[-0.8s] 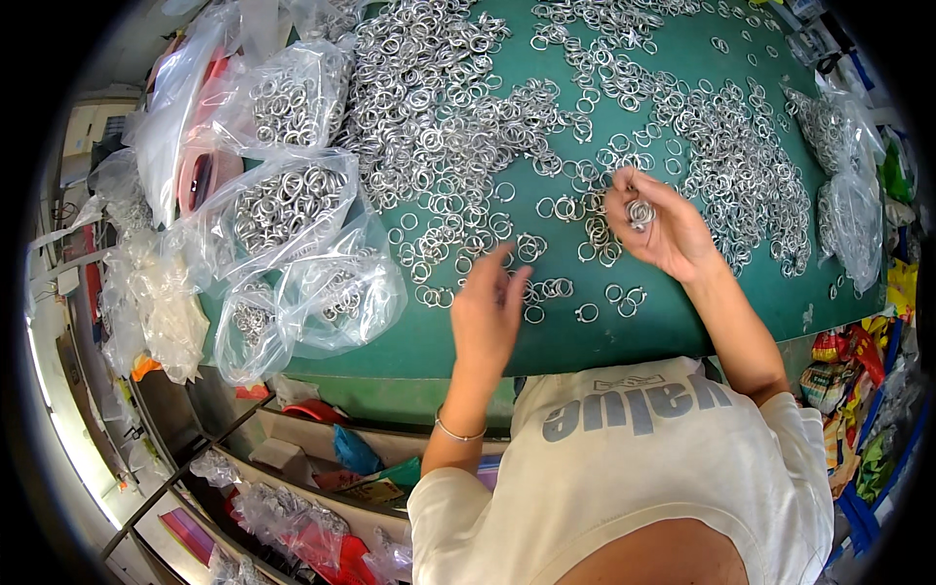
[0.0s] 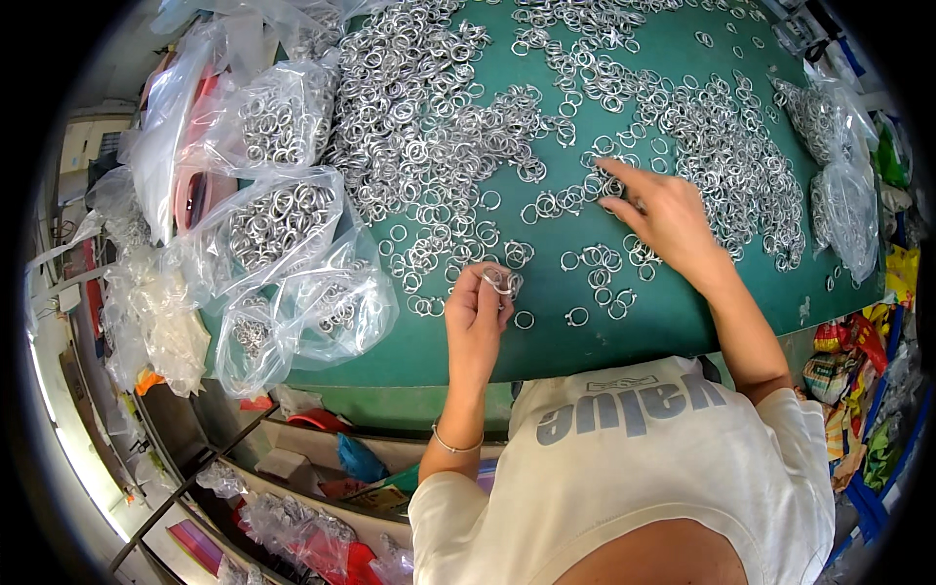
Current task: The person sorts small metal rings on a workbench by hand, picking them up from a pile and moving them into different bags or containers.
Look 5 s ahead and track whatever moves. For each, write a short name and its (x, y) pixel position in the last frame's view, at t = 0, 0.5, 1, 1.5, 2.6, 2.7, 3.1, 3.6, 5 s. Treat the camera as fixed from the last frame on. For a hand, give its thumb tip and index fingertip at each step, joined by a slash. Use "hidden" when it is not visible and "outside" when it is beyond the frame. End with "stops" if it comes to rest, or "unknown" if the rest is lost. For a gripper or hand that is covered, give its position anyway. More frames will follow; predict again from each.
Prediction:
handful of silver rings: hidden hidden hidden hidden (671, 216) (673, 219) (665, 228) (663, 245) (666, 271)
small cluster of silver rings: (503, 282) (521, 291) (528, 294) hidden hidden hidden hidden hidden hidden
silver metal ring: hidden hidden hidden hidden (628, 215) (627, 216) (622, 224) (620, 235) (621, 260)
left hand: (496, 274)/(508, 273) (520, 283)/(527, 279) (526, 288)/(533, 283) (566, 257)/(565, 240) (623, 234)/(621, 215) (620, 231)/(622, 218) (605, 222)/(618, 226) (611, 230)/(615, 227) (623, 263)/(620, 251)
right hand: (609, 205)/(608, 187) (619, 200)/(620, 184) (632, 202)/(640, 216) (648, 185)/(641, 185) (637, 211)/(630, 203) (639, 214)/(630, 207) (635, 222)/(628, 224) (632, 235)/(625, 246) (633, 264)/(629, 274)

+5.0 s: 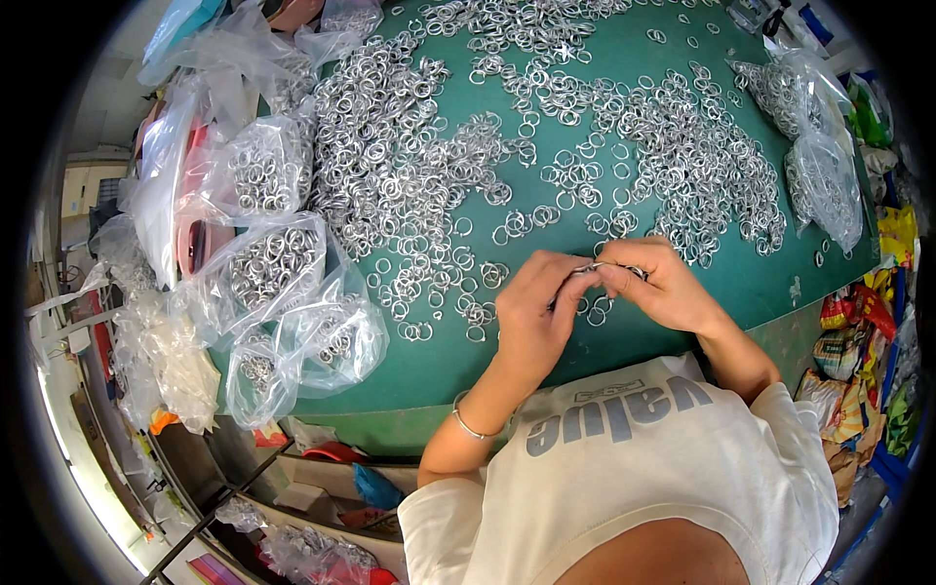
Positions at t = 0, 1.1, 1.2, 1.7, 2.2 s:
handful of silver rings: (633, 272) (636, 278) (636, 273) (636, 250) (636, 227)
silver metal ring: (588, 268) (542, 259) (539, 258) hidden hidden
left hand: (590, 270)/(586, 259) (553, 284)/(555, 274) (528, 273)/(527, 262) (538, 225)/(528, 203) (543, 219)/(539, 220)
right hand: (599, 270)/(599, 280) (613, 281)/(614, 274) (620, 237)/(621, 228) (592, 263)/(583, 250) (608, 228)/(605, 219)

